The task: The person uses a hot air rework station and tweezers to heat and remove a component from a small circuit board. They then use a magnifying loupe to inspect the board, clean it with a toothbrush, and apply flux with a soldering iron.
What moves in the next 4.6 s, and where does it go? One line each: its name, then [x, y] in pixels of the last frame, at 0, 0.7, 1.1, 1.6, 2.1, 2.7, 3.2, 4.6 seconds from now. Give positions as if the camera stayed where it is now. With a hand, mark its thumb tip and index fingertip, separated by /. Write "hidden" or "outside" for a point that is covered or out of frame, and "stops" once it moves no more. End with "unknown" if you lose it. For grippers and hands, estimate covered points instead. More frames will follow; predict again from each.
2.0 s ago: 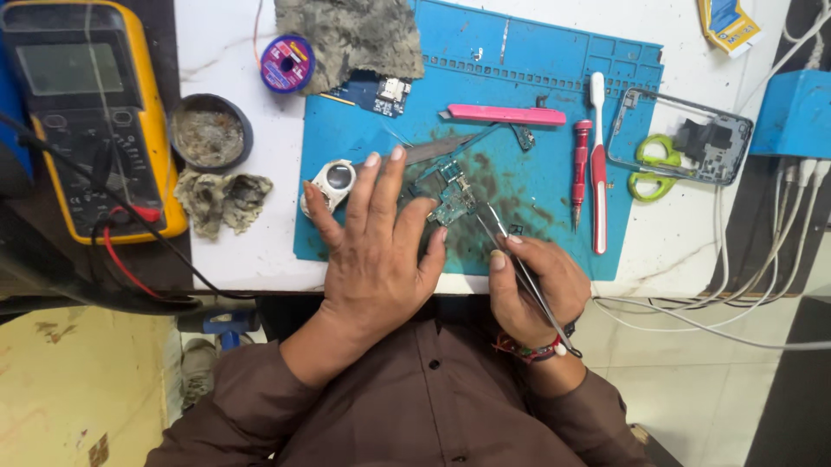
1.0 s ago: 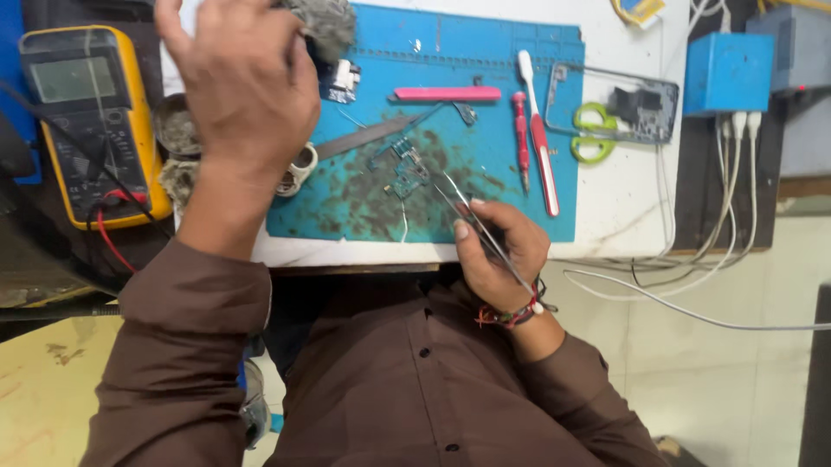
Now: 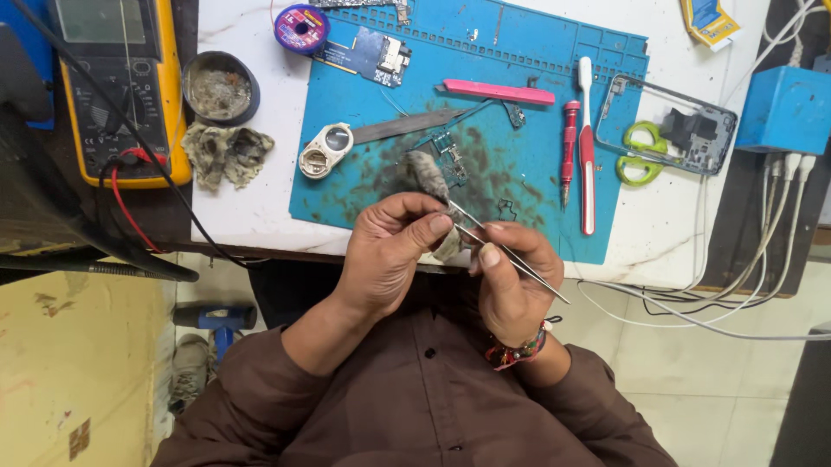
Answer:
metal tweezers: [506, 254] [503, 270] [509, 269] [478, 288] [466, 267] [543, 239] [526, 238] [510, 247]
large stained grey rag: [431, 195] [430, 193] [380, 184] [443, 219] [379, 170] [342, 52] stops
white magnifying loupe: [326, 150] [326, 150] [326, 150] [326, 150] [326, 150] [326, 150] [328, 146] [443, 194]
left hand: [438, 221]/[443, 213] [426, 219]/[429, 215] [352, 186]/[362, 174] [425, 223]/[431, 212] [348, 175]/[348, 161] [321, 77]/[302, 88] [350, 162]/[315, 129] [448, 213]/[439, 169]
right hand: [492, 252]/[495, 231] [483, 268]/[487, 253] [490, 257]/[504, 247] [457, 252]/[463, 252] [465, 270]/[476, 269] [530, 235]/[540, 216] [498, 211]/[512, 194] [477, 218]/[487, 203]

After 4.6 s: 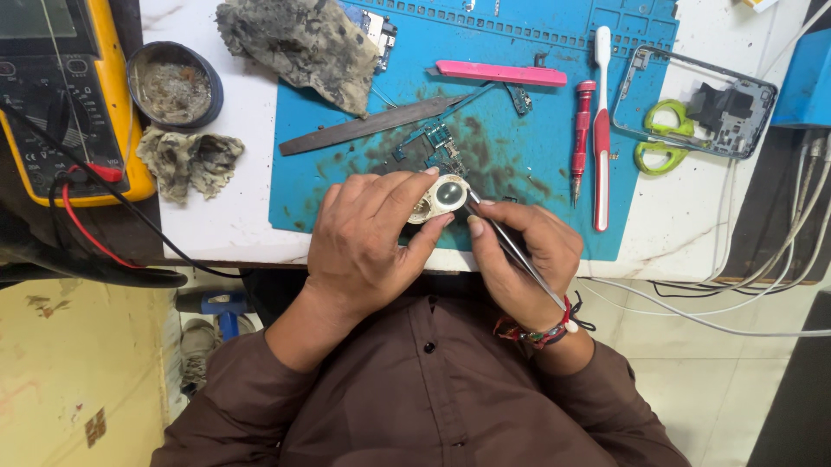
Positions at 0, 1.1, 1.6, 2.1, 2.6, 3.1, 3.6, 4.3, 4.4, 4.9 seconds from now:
white magnifying loupe: [438, 200] [437, 199] [437, 200] [436, 200] [427, 200] [315, 138] stops
left hand: [444, 218]/[431, 170] [447, 221]/[432, 171] [447, 223]/[431, 173] [447, 223]/[431, 174] [438, 217]/[415, 168] [358, 169]/[330, 127] [430, 214]/[420, 195] stops

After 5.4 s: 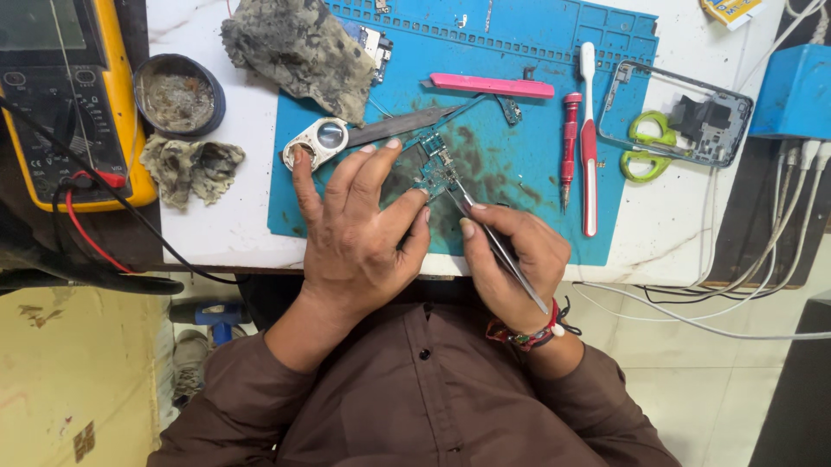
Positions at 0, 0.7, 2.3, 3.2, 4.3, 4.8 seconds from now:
metal tweezers: [499, 248] [499, 253] [53, 428] [364, 200] [376, 200] [376, 201]
dark-handled soldering iron: hidden hidden outside [565, 274] [521, 302] [522, 305]
left hand: [426, 213]/[419, 197] [427, 212]/[420, 196] [132, 371]/[81, 352] [418, 198]/[408, 182] [422, 200]/[410, 194] [423, 202]/[410, 196]
right hand: [467, 225]/[475, 211] [468, 224]/[477, 211] outside [536, 248]/[545, 220] [471, 248]/[489, 244] [473, 248]/[489, 243]

